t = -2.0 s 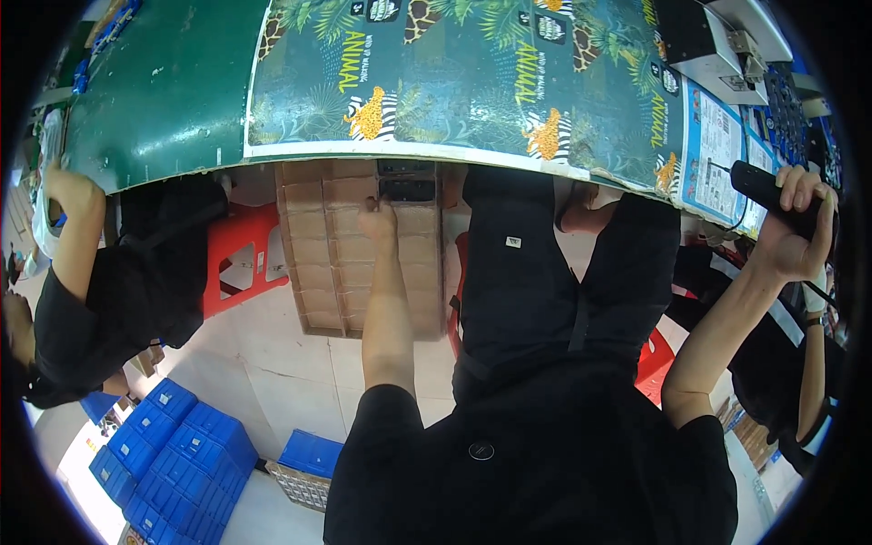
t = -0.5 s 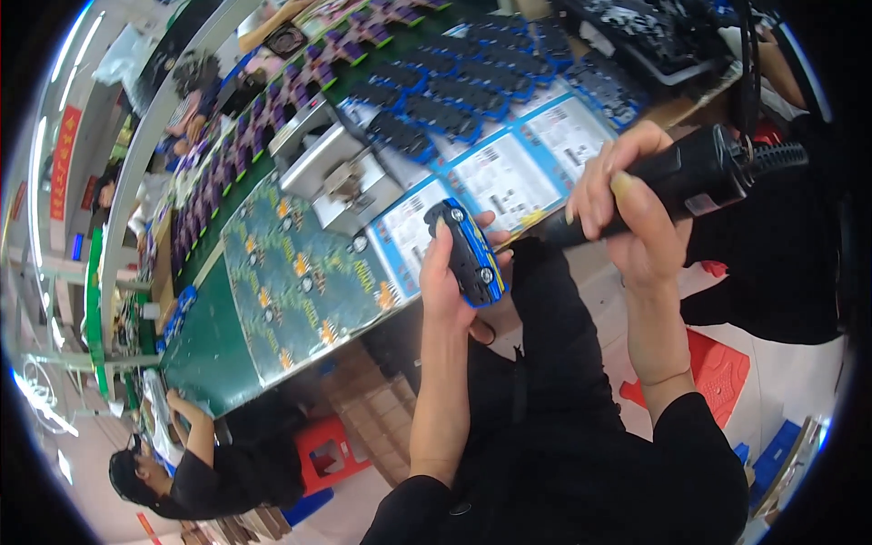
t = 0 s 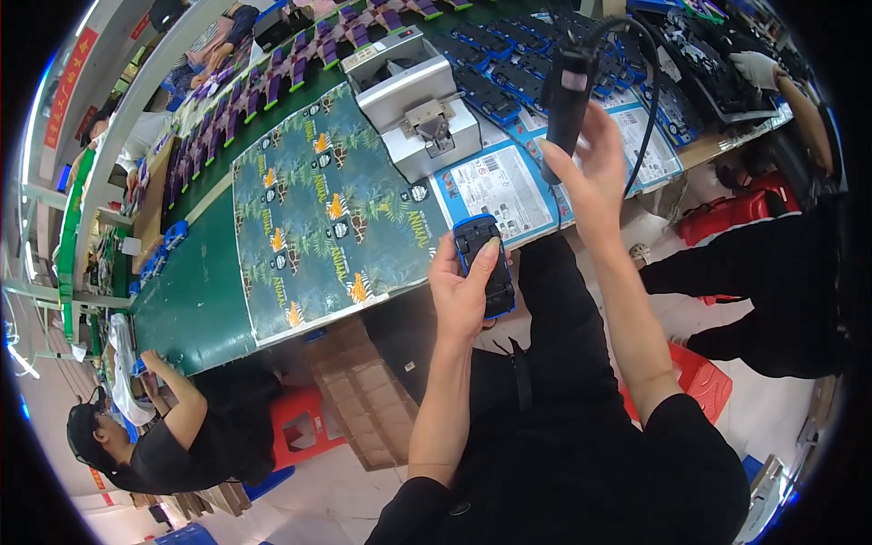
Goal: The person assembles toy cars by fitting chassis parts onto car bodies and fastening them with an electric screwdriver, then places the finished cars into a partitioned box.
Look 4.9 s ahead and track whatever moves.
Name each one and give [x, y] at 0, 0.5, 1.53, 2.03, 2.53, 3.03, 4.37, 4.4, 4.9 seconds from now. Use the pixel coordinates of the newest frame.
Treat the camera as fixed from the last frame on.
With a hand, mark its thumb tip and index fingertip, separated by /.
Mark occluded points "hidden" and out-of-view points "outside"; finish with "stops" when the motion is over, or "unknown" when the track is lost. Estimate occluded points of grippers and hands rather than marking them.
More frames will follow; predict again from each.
black electric screwdriver: [568, 98] [582, 109] stops
blue toy car with black chassis: [484, 267] [514, 282] [522, 287] [536, 299] [530, 303] [524, 308] [530, 345] [530, 346] [532, 352]
left hand: [494, 245]/[488, 231] [523, 270]/[509, 238] [510, 293]/[499, 254] [498, 328]/[481, 260] [529, 318]/[512, 274] [521, 322]/[506, 282] [539, 334]/[536, 322] [538, 335]/[536, 321] [539, 340]/[541, 329]
right hand: [543, 146]/[572, 121] [501, 258]/[499, 237] [524, 313]/[533, 270] [546, 313]/[540, 293] [537, 318]/[537, 293] [530, 330]/[534, 291] [523, 318]/[520, 318] [523, 318]/[519, 318] [525, 320]/[524, 324]

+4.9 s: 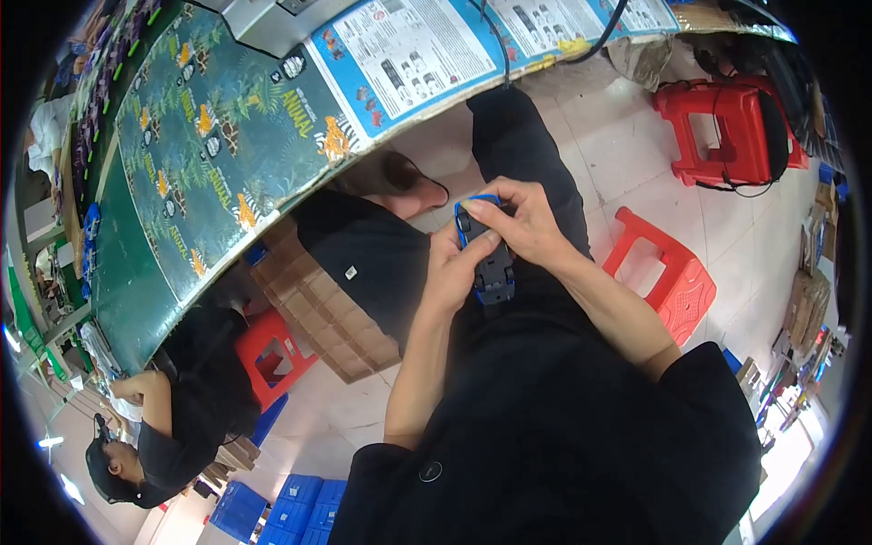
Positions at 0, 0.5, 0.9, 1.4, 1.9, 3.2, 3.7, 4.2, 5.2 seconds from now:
blue toy car with black chassis: [486, 251] [481, 246] [449, 226] [453, 227] [454, 227] [363, 261] [354, 269] hidden hidden
blue toy car with black chassis: hidden hidden hidden hidden hidden hidden hidden outside [502, 228]
left hand: [494, 234]/[495, 218] [489, 228]/[495, 219] [448, 203]/[450, 196] [444, 207]/[452, 197] [440, 206]/[454, 193] [358, 260]/[357, 261] [373, 261]/[372, 257] [357, 245]/[359, 241] [517, 217]/[511, 202]
right hand: [471, 209]/[472, 212] [467, 204]/[470, 214] [471, 250]/[470, 250] [471, 247]/[471, 252] [476, 239]/[473, 248] [454, 268]/[455, 254] [521, 210]/[519, 202] outside [543, 234]/[554, 195]

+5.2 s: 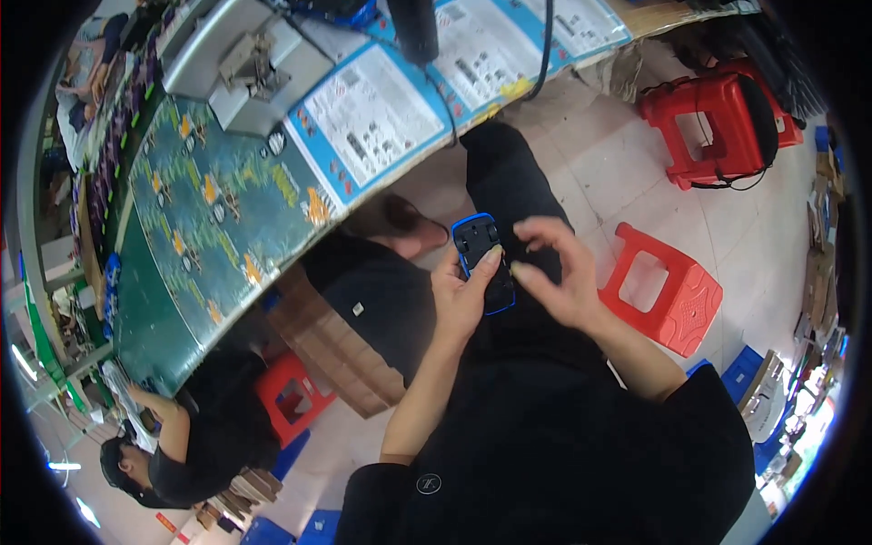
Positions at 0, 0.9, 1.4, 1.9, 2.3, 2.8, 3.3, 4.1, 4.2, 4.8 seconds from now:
blue toy car with black chassis: [482, 264] [489, 295] [493, 296] [487, 296] [493, 301] [498, 302] [500, 304] [480, 295] [477, 293] [476, 304]
left hand: [494, 253]/[489, 238] [499, 288]/[496, 273] [496, 285]/[498, 275] [491, 283]/[496, 271] [505, 290]/[503, 284] [511, 293]/[506, 288] [514, 296]/[512, 286] [477, 279]/[490, 273] [470, 278]/[481, 271] [475, 296]/[475, 279]
right hand: [518, 267]/[524, 229] [478, 263]/[472, 257] [486, 262]/[480, 258] [500, 278]/[487, 256] [503, 275]/[496, 260] [509, 279]/[512, 271] [508, 280]/[518, 274] [489, 275]/[491, 260] [489, 282]/[490, 266] [480, 306]/[476, 295]

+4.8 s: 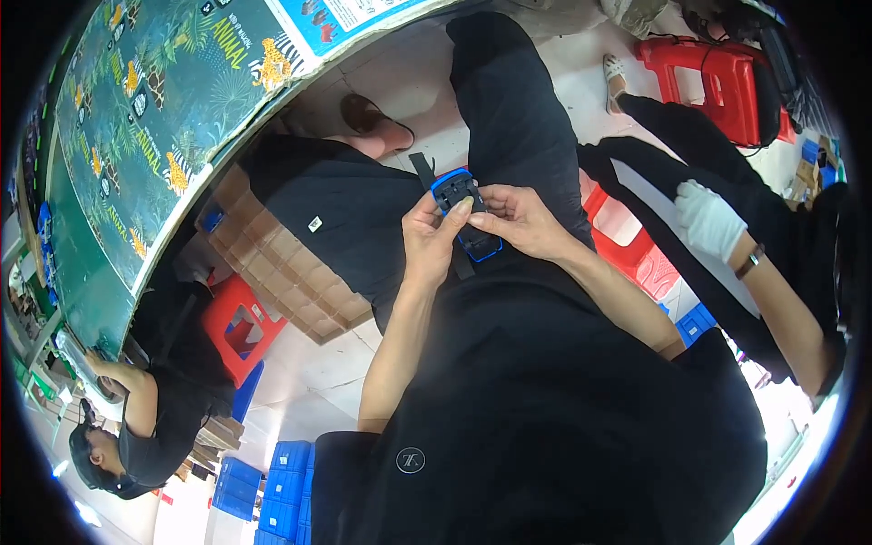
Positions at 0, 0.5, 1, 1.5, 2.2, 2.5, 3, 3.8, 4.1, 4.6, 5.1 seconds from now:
blue toy car with black chassis: [467, 215] [463, 214] [467, 216] [469, 222] [470, 220] [465, 215] [465, 215] [412, 209] [412, 209] [416, 208] [431, 203]
left hand: [469, 204]/[468, 184] [467, 201]/[467, 182] [479, 220]/[473, 198] [485, 232]/[478, 212] [484, 226]/[480, 204] [481, 216]/[477, 197] [467, 207]/[465, 186] [384, 216]/[394, 179] [384, 218]/[390, 181] [350, 208]/[383, 176] [384, 196]/[407, 173]
right hand: [473, 217]/[464, 205] [469, 218]/[463, 203] [458, 212]/[449, 193] [463, 220]/[455, 198] [464, 204]/[454, 197] [460, 191]/[452, 191] [446, 188]/[446, 191] [440, 257]/[459, 220] [443, 246]/[465, 230] [448, 245]/[468, 227] [456, 244]/[467, 220]

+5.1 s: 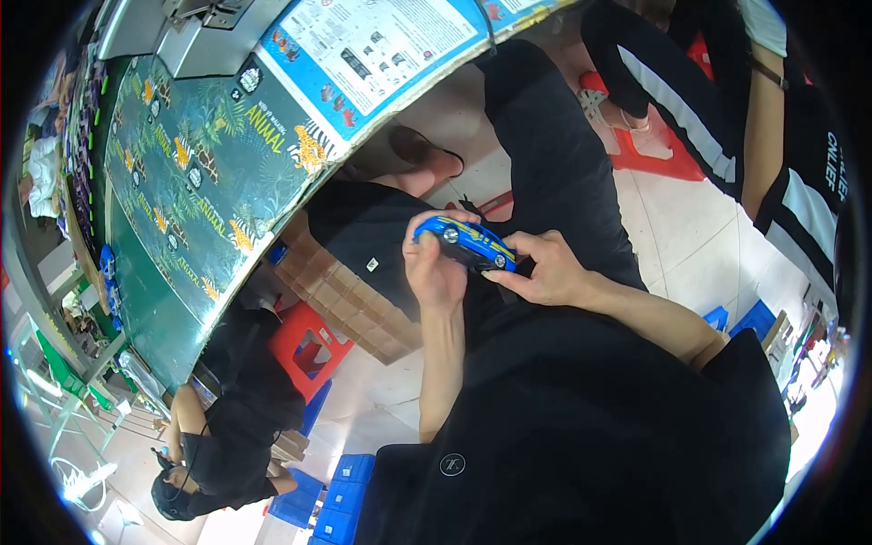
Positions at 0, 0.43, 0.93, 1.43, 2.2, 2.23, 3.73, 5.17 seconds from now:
blue toy car with black chassis: [466, 244] [489, 220] [498, 233] [500, 260] [499, 278] [499, 278] [282, 259] [258, 141]
left hand: [421, 244]/[440, 219] [468, 208]/[476, 200] [509, 236]/[505, 220] [505, 261]/[507, 249] [511, 287]/[503, 263] [512, 287]/[503, 262] [260, 255]/[243, 203] [242, 111]/[237, 99]
right hand: [494, 278]/[503, 254] [510, 252]/[503, 229] [496, 253]/[485, 232] [488, 284]/[482, 250] [492, 291]/[479, 265] [492, 290]/[479, 265] unknown

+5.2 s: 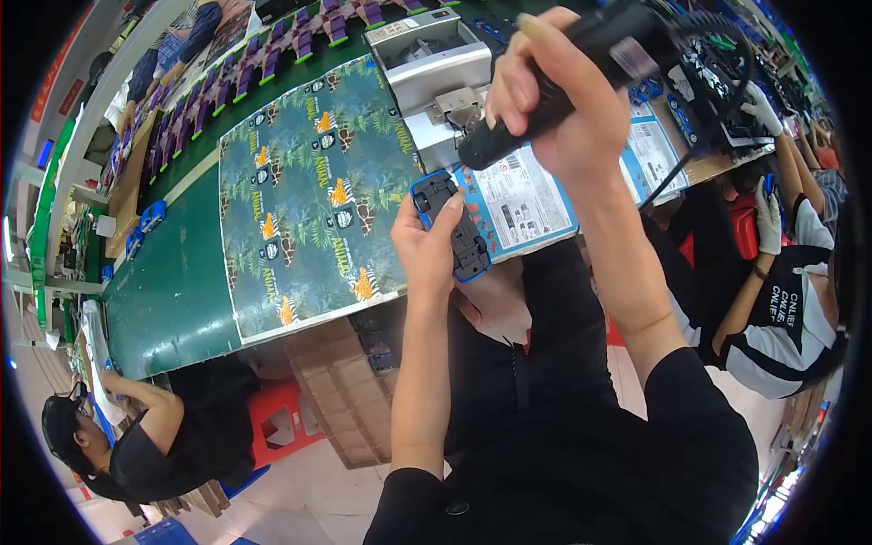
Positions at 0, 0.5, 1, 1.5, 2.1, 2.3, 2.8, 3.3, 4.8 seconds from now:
black electric screwdriver: [572, 79] [546, 121] [547, 141] [487, 122] [506, 63] [491, 55] [464, 81] [580, 166] [640, 185]
blue toy car with black chassis: [450, 226] [451, 232] [451, 239] [448, 252] [421, 244] [413, 241] [410, 235] [422, 229] [412, 238]
left hand: [457, 202]/[447, 190] [463, 204]/[456, 193] [463, 213]/[454, 199] [451, 219]/[443, 202] [404, 219]/[421, 193] [392, 217]/[406, 187] [411, 233]/[403, 192] [431, 224]/[401, 183] [369, 213]/[407, 190]
right hand: [520, 36]/[512, 58] [476, 124]/[488, 120] [459, 158]/[484, 145] [412, 189]/[450, 171] [523, 6]/[524, 23] [471, 17]/[483, 43] [426, 29]/[461, 61] [525, 205]/[517, 194] [576, 243]/[579, 204]

